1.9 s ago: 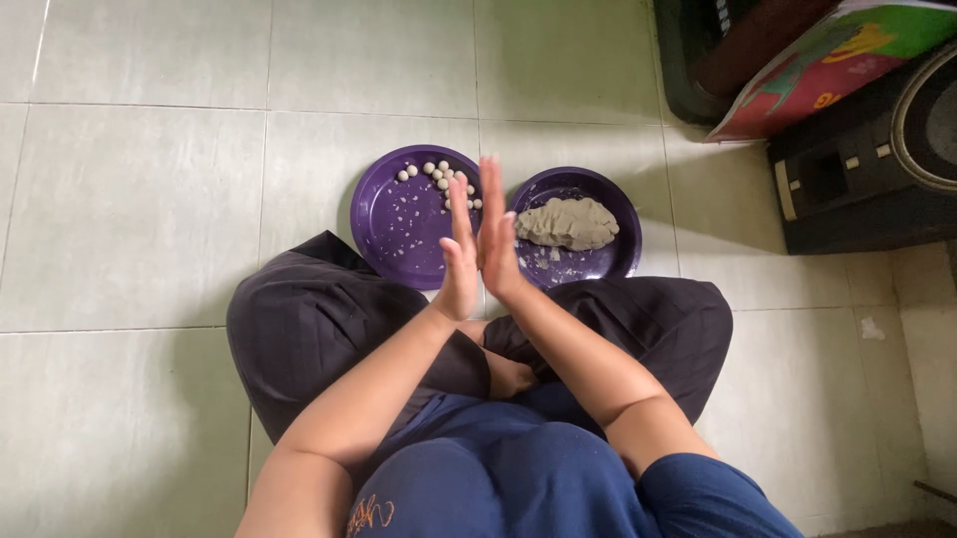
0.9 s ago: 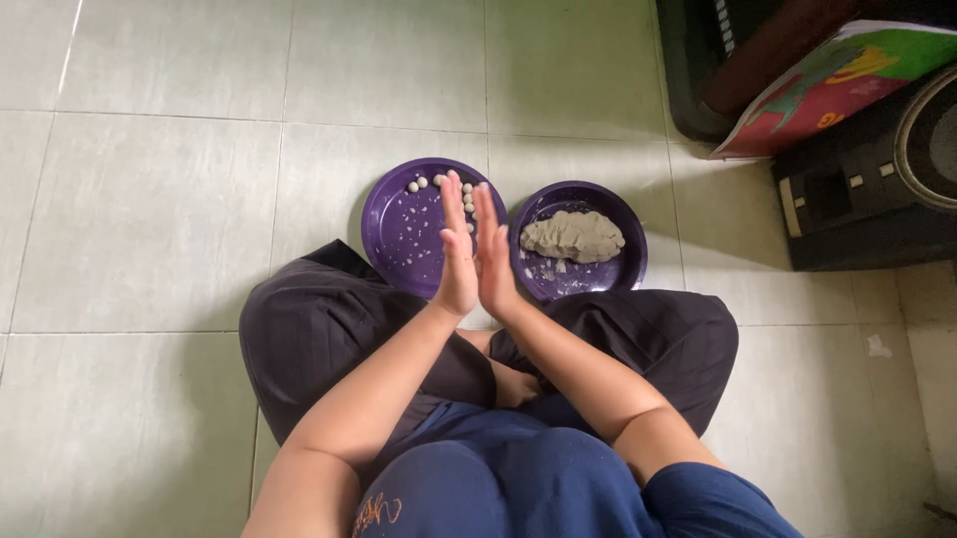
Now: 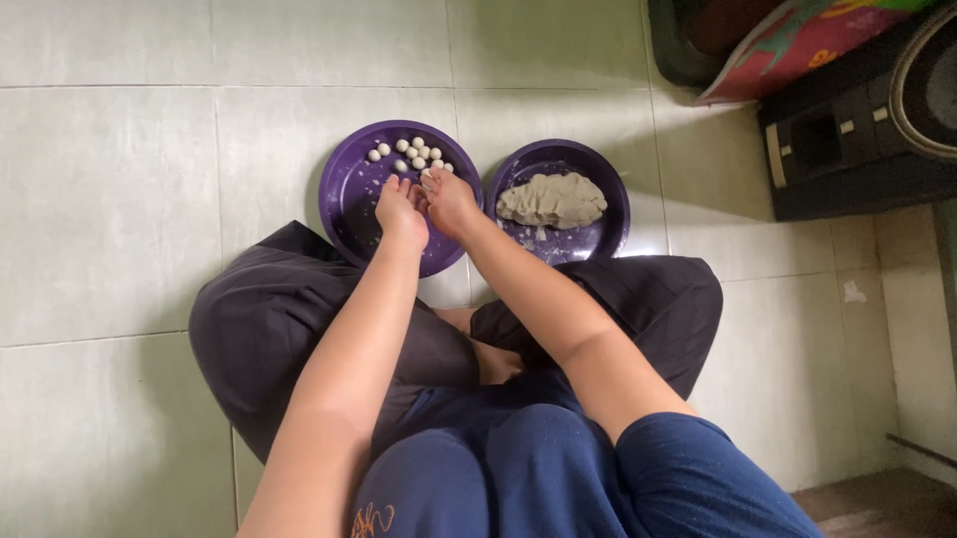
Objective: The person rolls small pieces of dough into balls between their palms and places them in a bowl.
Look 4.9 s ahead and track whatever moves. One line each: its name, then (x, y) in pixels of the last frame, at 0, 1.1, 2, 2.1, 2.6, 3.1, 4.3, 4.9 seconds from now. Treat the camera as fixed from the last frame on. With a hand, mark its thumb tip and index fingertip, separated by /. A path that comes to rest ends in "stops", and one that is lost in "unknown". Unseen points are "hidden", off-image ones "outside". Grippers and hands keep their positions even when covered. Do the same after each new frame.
small dough ball: hidden hidden (530, 175) (531, 174) (451, 199) hidden hidden (430, 248)
left hand: (390, 171)/(391, 177) (511, 191)/(508, 203) (520, 185)/(523, 181) (524, 181)/(523, 176) (446, 213)/(429, 196) (384, 177)/(398, 149) unknown
right hand: (438, 164)/(427, 161) (527, 196)/(531, 198) (534, 184)/(533, 174) (534, 183)/(530, 168) (455, 201)/(451, 191) (405, 235)/(388, 207) (456, 199)/(431, 148) (457, 207)/(427, 148)

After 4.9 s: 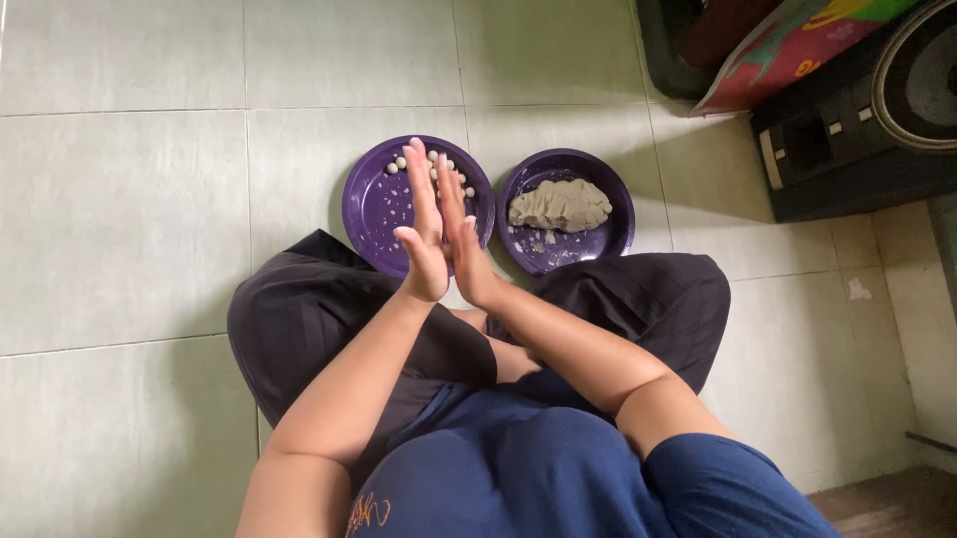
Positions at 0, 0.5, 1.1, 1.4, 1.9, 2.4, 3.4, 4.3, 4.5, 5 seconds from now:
right hand: (472, 209)/(443, 155) (485, 193)/(459, 138) (479, 205)/(450, 148) (477, 216)/(445, 151) (488, 197)/(458, 138) (473, 214)/(446, 155) (482, 218)/(450, 151) (493, 219)/(460, 136) (501, 195)/(473, 124) (498, 213)/(465, 137)

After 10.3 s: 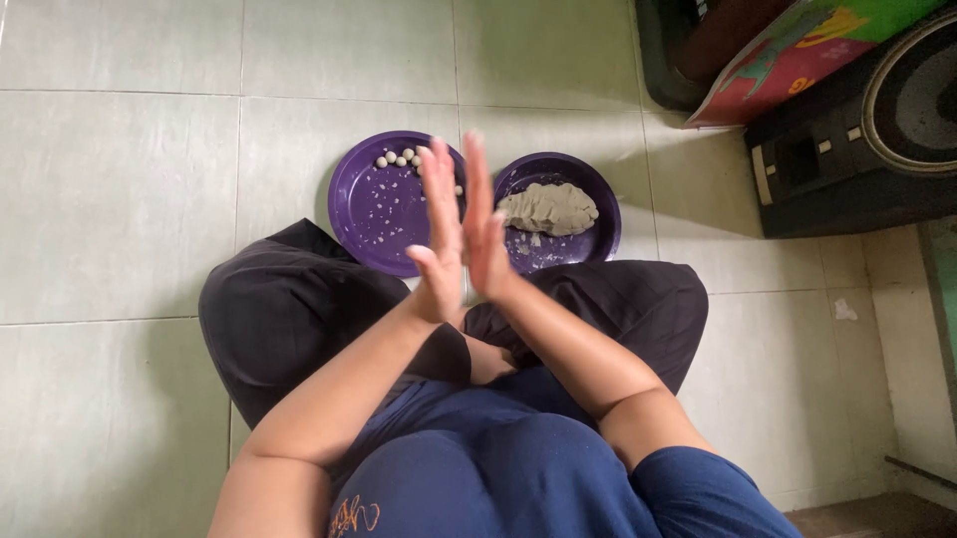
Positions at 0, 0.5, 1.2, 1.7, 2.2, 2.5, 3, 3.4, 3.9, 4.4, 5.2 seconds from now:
right hand: (504, 218)/(476, 137) (502, 226)/(472, 138) (507, 226)/(480, 135) (493, 217)/(464, 145) (509, 212)/(482, 134) (491, 224)/(467, 156) (500, 218)/(474, 146) (510, 223)/(484, 141) (506, 231)/(483, 147) (500, 239)/(480, 153) (478, 241)/(454, 170)

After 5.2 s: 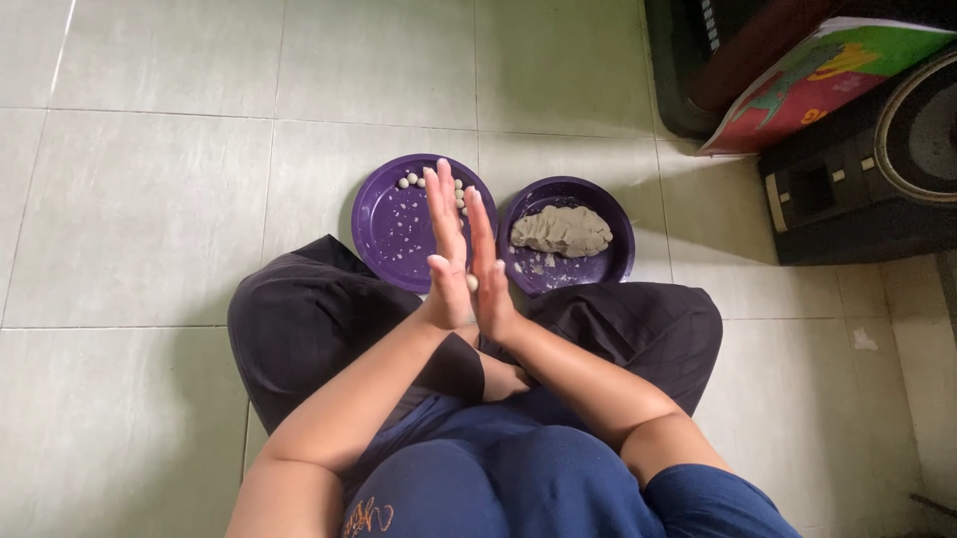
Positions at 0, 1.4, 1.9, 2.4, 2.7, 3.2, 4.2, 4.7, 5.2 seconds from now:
left hand: (443, 253)/(448, 190) (444, 245)/(452, 199) (439, 246)/(449, 205) (445, 253)/(456, 214) (441, 247)/(453, 211) (439, 241)/(452, 210) (433, 244)/(448, 218) (434, 247)/(449, 222) (419, 239)/(434, 215)
right hand: (498, 257)/(476, 190) (521, 246)/(498, 169) (509, 238)/(487, 172) (528, 229)/(505, 155) (517, 232)/(493, 163) (519, 237)/(492, 158) (520, 231)/(489, 164) (507, 245)/(481, 178) (493, 255)/(465, 192)

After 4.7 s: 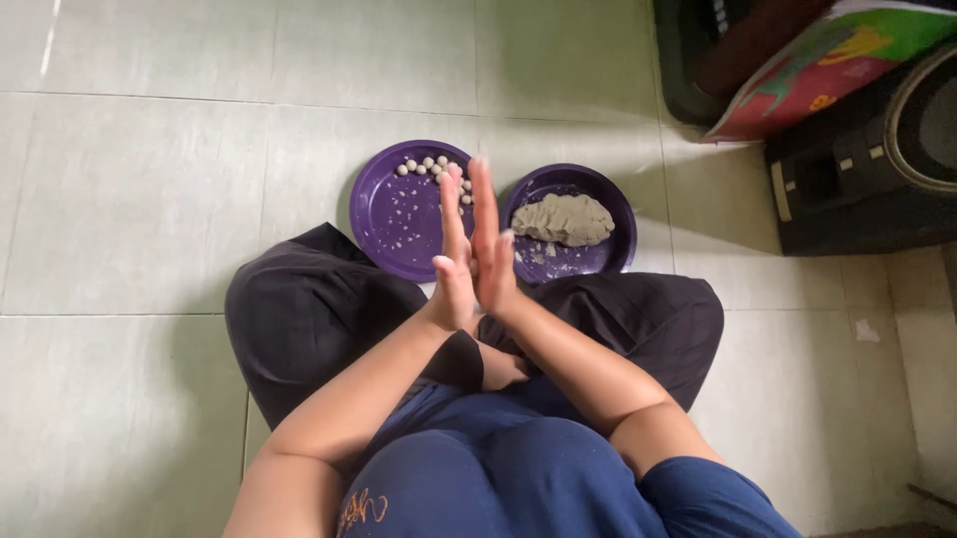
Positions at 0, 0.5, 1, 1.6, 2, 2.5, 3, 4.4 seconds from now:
left hand: (430, 236)/(445, 210) (415, 227)/(430, 202) (425, 238)/(440, 213) (412, 224)/(430, 203) (418, 225)/(437, 207) (425, 228)/(444, 213) (418, 225)/(439, 211) (422, 233)/(444, 220)
right hand: (504, 233)/(478, 164) (490, 244)/(461, 179) (519, 223)/(497, 152) (498, 239)/(468, 170) (504, 232)/(479, 164) (517, 225)/(494, 145) (502, 250)/(473, 172) (512, 247)/(483, 165)

